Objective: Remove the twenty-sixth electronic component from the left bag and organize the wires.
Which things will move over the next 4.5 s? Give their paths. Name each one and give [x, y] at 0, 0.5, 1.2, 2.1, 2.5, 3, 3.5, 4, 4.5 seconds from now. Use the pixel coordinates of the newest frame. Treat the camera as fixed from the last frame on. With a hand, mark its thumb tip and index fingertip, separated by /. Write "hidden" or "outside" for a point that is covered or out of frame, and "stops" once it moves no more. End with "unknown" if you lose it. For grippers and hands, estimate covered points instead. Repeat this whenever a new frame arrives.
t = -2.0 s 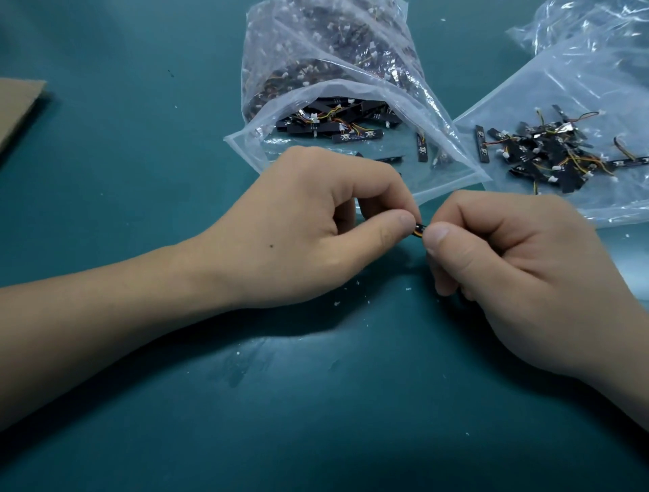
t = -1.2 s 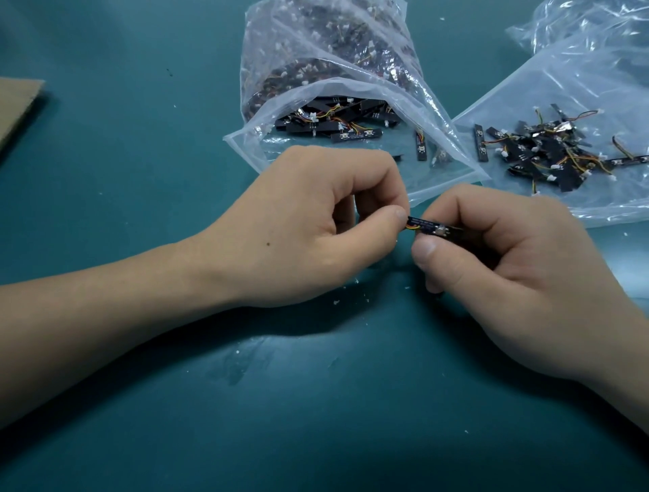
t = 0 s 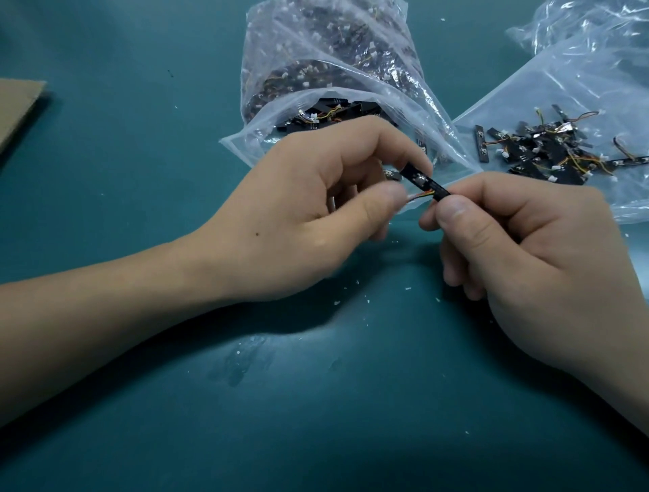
black circuit strip with wires: [425, 183] [407, 203] [422, 208] [425, 214] [426, 214] [423, 218] [420, 223] [416, 226] [411, 232]
left hand: [391, 188]/[413, 177] [414, 210]/[406, 206] [401, 210]/[405, 215] [401, 220]/[404, 224] [401, 215]/[403, 220] [402, 224]/[401, 225] [400, 225]/[401, 226] [397, 230]/[406, 227] [375, 244]/[409, 230]
right hand: [448, 198]/[428, 231] [426, 224]/[407, 230] [443, 200]/[416, 230] [419, 221]/[422, 249] [426, 226]/[422, 242] [419, 225]/[421, 247] [423, 226]/[420, 252] [422, 227]/[426, 254] [429, 227]/[434, 261]

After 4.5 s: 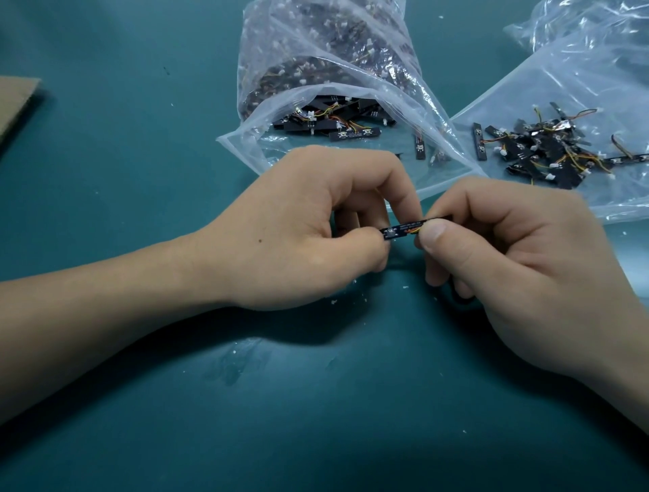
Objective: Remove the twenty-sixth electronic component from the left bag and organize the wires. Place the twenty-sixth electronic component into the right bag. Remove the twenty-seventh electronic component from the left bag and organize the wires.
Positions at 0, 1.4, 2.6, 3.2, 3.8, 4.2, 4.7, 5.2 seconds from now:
black circuit strip with wires: hidden hidden [407, 178] [398, 182] [408, 178] [405, 184] [401, 197] [405, 205]
black circuit strip with wires: hidden hidden [400, 165] [408, 169] [416, 172] [412, 167] [424, 168] [391, 140]
left hand: [372, 241]/[407, 227] [368, 207]/[402, 201] [372, 197]/[388, 189] [386, 194]/[384, 198] [377, 173]/[390, 168] [370, 153]/[384, 145] [377, 159]/[393, 155] [363, 144]/[391, 115]
right hand: [426, 224]/[431, 258] [427, 246]/[424, 285] [410, 227]/[398, 246] [418, 223]/[412, 237] [432, 202]/[437, 203] [419, 215]/[433, 146] [416, 218]/[428, 229] [425, 223]/[431, 226]

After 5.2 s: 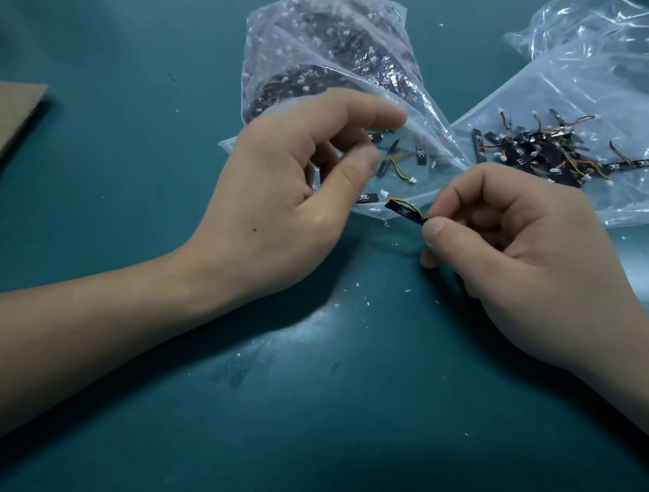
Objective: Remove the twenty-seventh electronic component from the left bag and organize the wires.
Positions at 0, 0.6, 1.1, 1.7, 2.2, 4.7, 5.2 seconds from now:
black circuit strip with wires: [408, 211] [416, 212] [425, 210] [414, 208] [421, 214] hidden [456, 198]
left hand: [366, 151]/[394, 123] [377, 197]/[405, 192] [398, 188]/[395, 188] [388, 217]/[404, 202] [395, 209]/[397, 235] unknown
right hand: [427, 228]/[433, 231] [437, 207]/[438, 202] [449, 209]/[451, 196] [448, 208]/[450, 198] [446, 211]/[446, 195] [390, 274]/[392, 281] [421, 243]/[411, 271]

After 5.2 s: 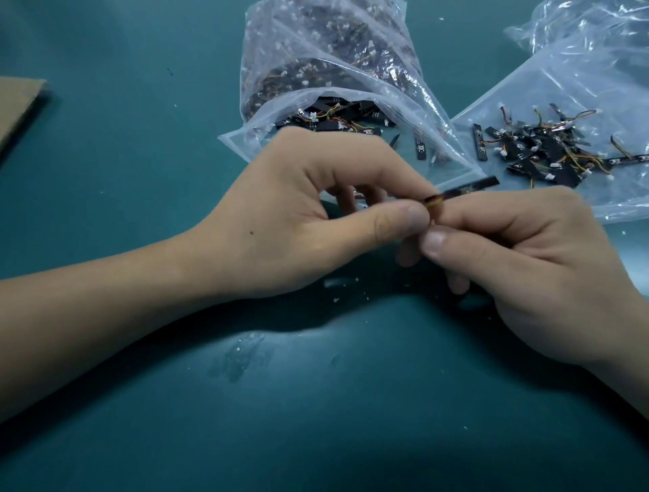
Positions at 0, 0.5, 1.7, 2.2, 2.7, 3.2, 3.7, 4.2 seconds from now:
black circuit strip with wires: [456, 192] [434, 198] [423, 202] [414, 202] [405, 223] [402, 226] [406, 220] [404, 230]
left hand: [415, 214]/[422, 208] [404, 213]/[399, 229] [398, 214]/[373, 231] [390, 210]/[363, 224] [382, 238]/[356, 240] [379, 233]/[351, 239] [383, 229]/[347, 235] [383, 239]/[358, 244]
right hand: [420, 237]/[411, 265] [416, 223]/[426, 199] [431, 205]/[420, 222] [421, 200]/[425, 225] [412, 216]/[408, 223] [416, 217]/[413, 234] [413, 219]/[410, 228] [416, 228]/[418, 245]

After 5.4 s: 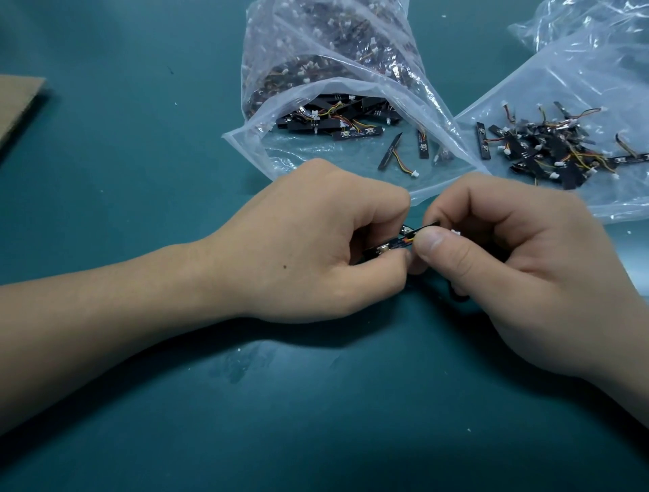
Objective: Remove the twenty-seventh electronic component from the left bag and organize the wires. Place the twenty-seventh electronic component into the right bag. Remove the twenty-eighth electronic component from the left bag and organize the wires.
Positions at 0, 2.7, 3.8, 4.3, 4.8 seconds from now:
black circuit strip with wires: [402, 240] [415, 266] [520, 93] stops
black circuit strip with wires: [406, 230] [406, 230] [418, 197] [417, 197] [430, 203]
left hand: [406, 256]/[376, 252] [401, 178]/[388, 222] [405, 196]/[410, 181] [392, 184]/[412, 184] [406, 195]/[410, 189]
right hand: [423, 233]/[431, 249] [452, 251]/[481, 293] [442, 196]/[434, 208] [422, 214]/[422, 209] [424, 217]/[420, 210]

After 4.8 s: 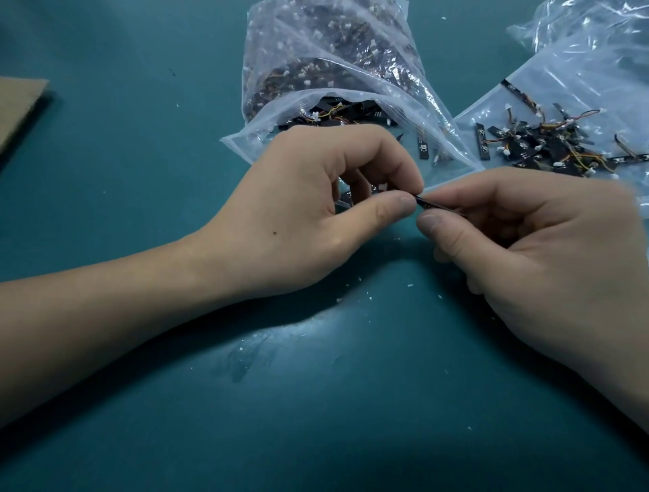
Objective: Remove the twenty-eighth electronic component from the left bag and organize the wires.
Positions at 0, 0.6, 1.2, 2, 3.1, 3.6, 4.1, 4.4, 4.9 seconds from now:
black circuit strip with wires: [431, 204] [424, 209] [421, 205] [420, 213] [420, 209] [431, 198] [432, 200] stops
left hand: [407, 196]/[411, 190] [408, 206]/[406, 201] [407, 205]/[401, 197] [403, 208]/[403, 204] [394, 203]/[398, 207] [398, 190]/[397, 193] stops
right hand: [425, 217]/[421, 211] [423, 220]/[419, 210] [443, 196]/[432, 249] [433, 204]/[440, 241] [428, 206]/[435, 239] [432, 212]/[420, 223] [431, 216]/[410, 221] [428, 218]/[407, 227] [428, 219]/[410, 227]

